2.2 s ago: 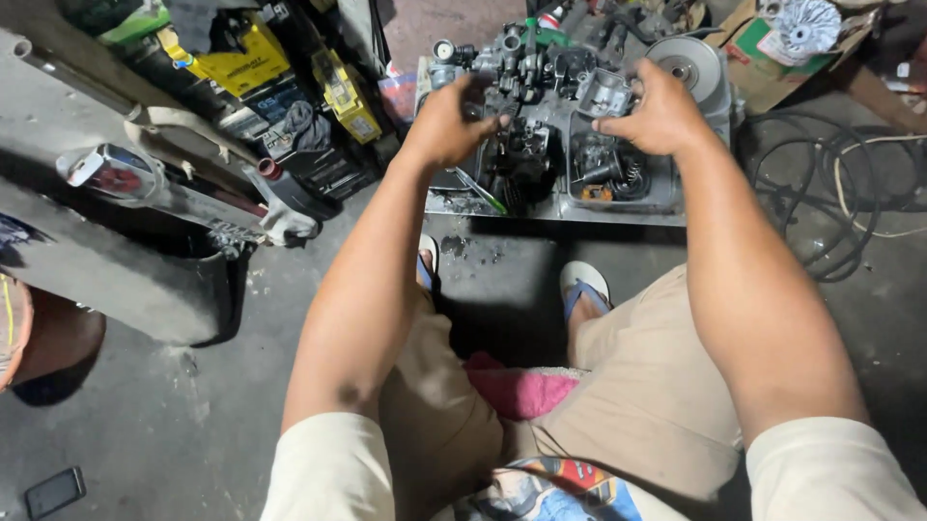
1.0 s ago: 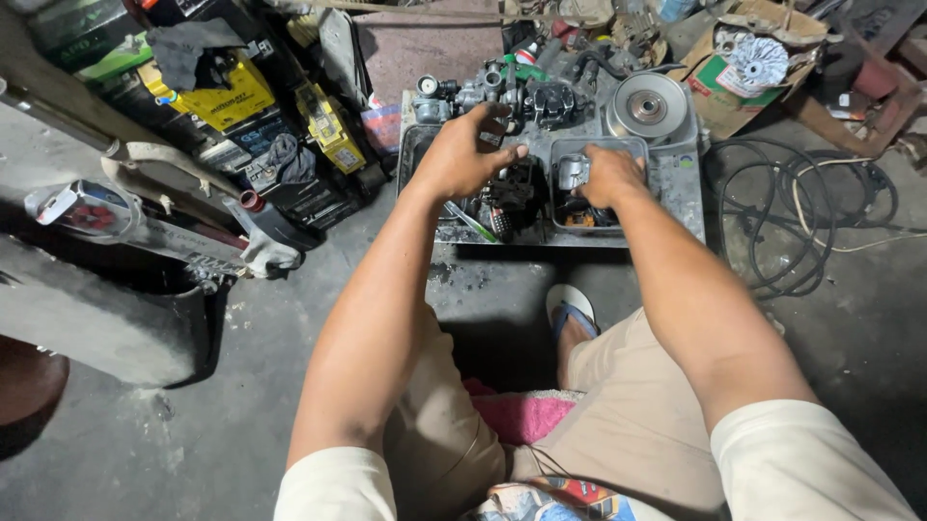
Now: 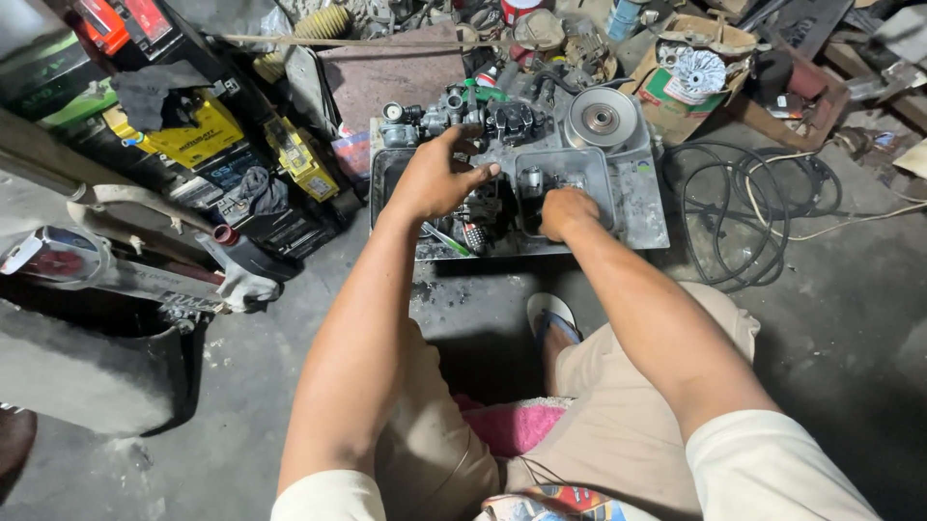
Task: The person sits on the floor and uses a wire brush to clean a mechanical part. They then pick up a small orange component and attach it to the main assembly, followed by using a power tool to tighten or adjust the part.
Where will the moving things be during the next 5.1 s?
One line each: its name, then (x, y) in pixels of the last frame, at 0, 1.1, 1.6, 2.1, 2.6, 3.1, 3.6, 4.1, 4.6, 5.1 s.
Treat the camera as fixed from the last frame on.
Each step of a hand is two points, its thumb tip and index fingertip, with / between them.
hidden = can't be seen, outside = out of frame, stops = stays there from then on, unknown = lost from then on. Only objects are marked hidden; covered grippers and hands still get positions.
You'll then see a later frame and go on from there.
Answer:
orange carburetor float: hidden (537, 159) (519, 147) (513, 144) (509, 145) (498, 138) (495, 135) (493, 135) stops
black cylindrical throttle slide: (548, 206) (548, 206) (548, 206) (548, 206) (548, 206) (547, 195) (557, 182) (555, 165) (539, 182) (540, 192)
left hand: (493, 172)/(477, 133) (491, 176)/(480, 141) (493, 150)/(493, 139) (497, 165)/(505, 128) (496, 153)/(496, 139) (485, 143)/(482, 132) (482, 139)/(479, 129) stops
right hand: (545, 228)/(560, 211) (553, 166)/(542, 138) (532, 167)/(524, 113) (532, 172)/(520, 112) (528, 174)/(518, 113) (561, 213)/(569, 185) (592, 171)/(593, 152) (577, 171)/(580, 153) (556, 190)/(552, 181) (555, 217)/(544, 208)

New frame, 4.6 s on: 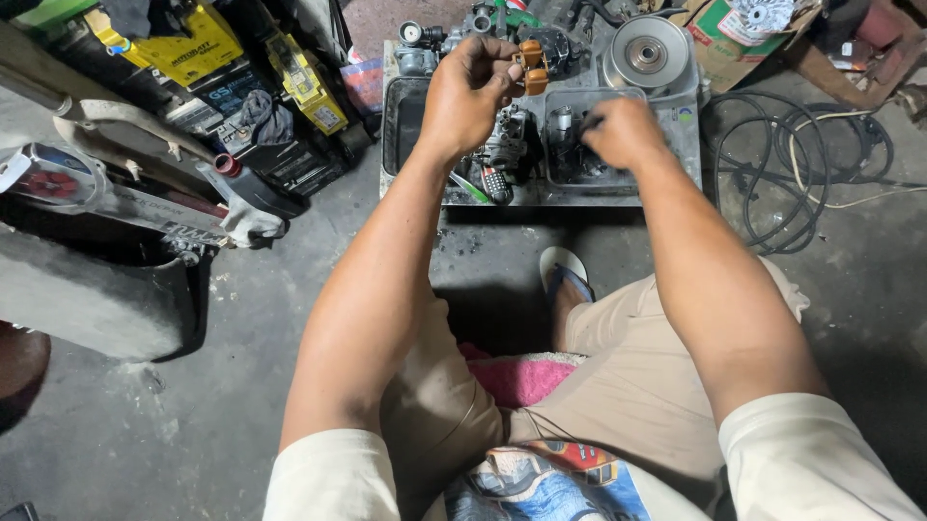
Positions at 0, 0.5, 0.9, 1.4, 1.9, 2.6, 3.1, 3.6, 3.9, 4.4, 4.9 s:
orange carburetor float: (533, 67) (529, 68) (532, 70) (532, 73) (552, 80) (557, 88) (554, 85) (555, 77) stops
silver carburetor float bowl: (563, 123) (563, 123) (563, 123) (563, 123) (563, 123) (563, 123) (563, 123) (563, 123) (563, 123) (570, 127) (584, 123)
black cylindrical throttle slide: (591, 123) (598, 133) (598, 133) (598, 133) (598, 133) (598, 133) (598, 133) (605, 156) (604, 179) stops
left hand: (516, 69)/(513, 58) (512, 70)/(512, 61) (515, 70)/(513, 61) (517, 73)/(523, 59) (527, 82)/(536, 65) (534, 83)/(541, 67) (536, 73)/(537, 69) (534, 69)/(524, 80) stops
right hand: (593, 137)/(590, 127) (588, 169)/(577, 157) (589, 173)/(588, 170) (595, 154)/(591, 138) (570, 68)/(572, 53) (559, 76)/(557, 66) (591, 77)/(602, 68) (628, 149)/(631, 121) (612, 165)/(640, 156) (598, 141)/(604, 135) (601, 129)/(612, 133)

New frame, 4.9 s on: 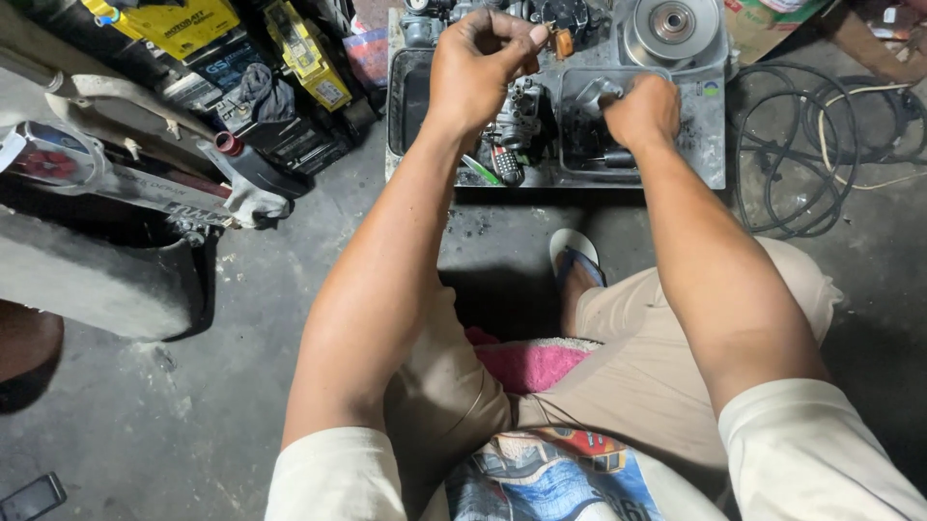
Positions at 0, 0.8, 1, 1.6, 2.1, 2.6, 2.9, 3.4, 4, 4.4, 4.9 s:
right hand: (613, 101)/(625, 105) (620, 104)/(620, 93) (597, 129)/(589, 116) (631, 132)/(622, 108) (630, 130)/(629, 103) (592, 158)/(603, 146) (596, 162)/(605, 149) (600, 165)/(602, 159) (596, 158)/(600, 152) (590, 79)/(582, 65) (590, 18)/outside

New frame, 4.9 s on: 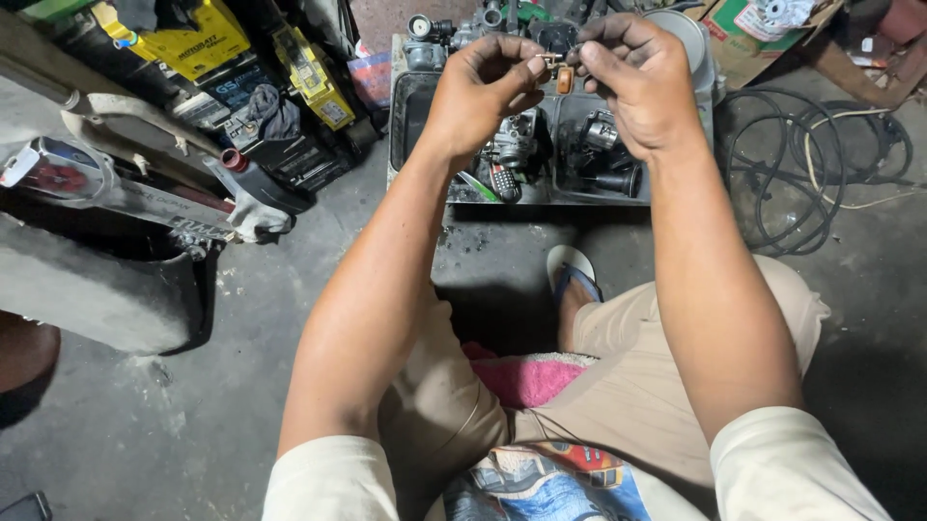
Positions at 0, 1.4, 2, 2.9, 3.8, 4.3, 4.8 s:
orange carburetor float: (562, 77) (567, 77) (563, 91) (565, 95) stops
left hand: (536, 66)/(537, 60) (543, 71)/(545, 57) (546, 76)/(552, 54) (548, 76)/(552, 60) (551, 75)/(552, 61) (551, 75)/(553, 59) (555, 82)/(555, 65)
right hand: (588, 54)/(588, 36) (576, 54)/(583, 36) (579, 80)/(579, 61) (577, 83)/(578, 48) (579, 79)/(577, 50) (579, 83)/(578, 47) (580, 89)/(577, 49)

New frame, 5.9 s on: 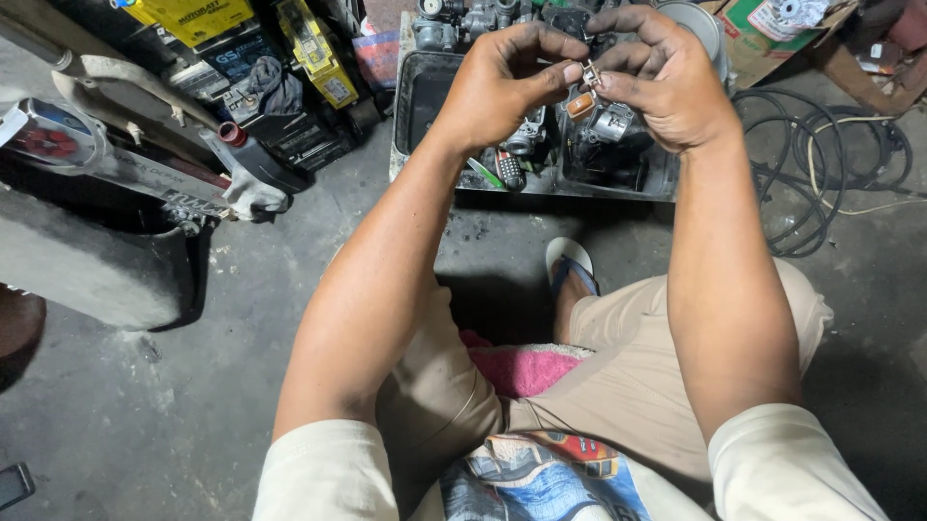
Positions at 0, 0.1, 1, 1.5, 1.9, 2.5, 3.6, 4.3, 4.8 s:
orange carburetor float: (582, 98) (582, 99) (565, 53) (567, 46) (549, 72) (531, 108) (532, 112) stops
left hand: (576, 75)/(579, 55) (576, 75)/(578, 57) (547, 35)/(541, 28) (537, 31)/(541, 29) (505, 63)/(493, 56) (490, 128)/(496, 97) (508, 128)/(508, 121) (511, 130)/(512, 123) (519, 128)/(512, 114)
right hand: (601, 88)/(598, 26) (600, 90)/(599, 25) (580, 102)/(599, 21) (574, 73)/(588, 45) (566, 92)/(574, 71) (547, 124)/(555, 108) stops

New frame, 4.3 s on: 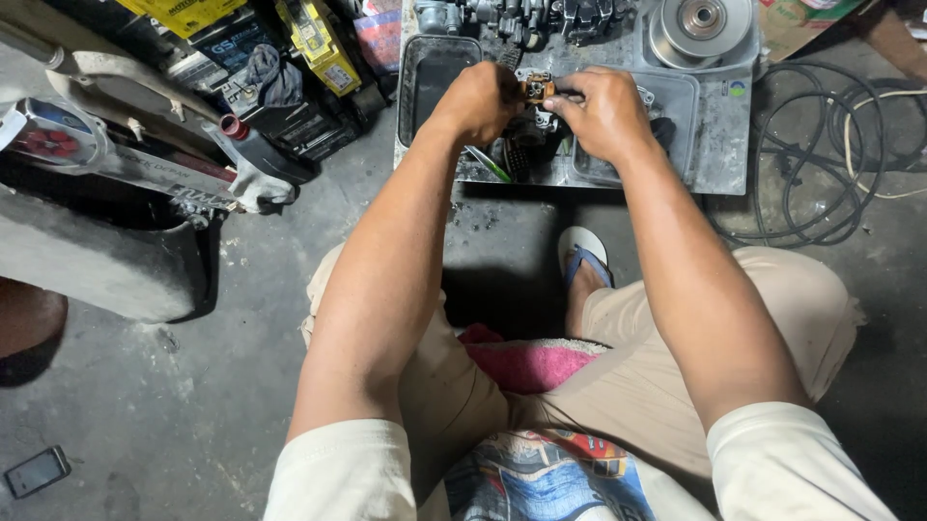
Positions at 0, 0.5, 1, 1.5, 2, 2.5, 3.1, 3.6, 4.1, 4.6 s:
left hand: (513, 109)/(514, 102) (522, 107)/(514, 91) (528, 110)/(523, 103) (523, 107)/(523, 99) (497, 105)/(511, 79) (513, 89)/(499, 62) (518, 83)/(493, 54) (519, 85)/(503, 54) (512, 82)/(496, 45) (501, 103)/(532, 71)
right hand: (555, 103)/(562, 85) (554, 107)/(563, 87) (553, 113)/(558, 72) (552, 115)/(552, 73) (550, 113)/(551, 76) (550, 119)/(552, 71) (608, 78)/(608, 71) (600, 134)/(597, 121) (599, 141)/(594, 120) (560, 76)/(556, 60)

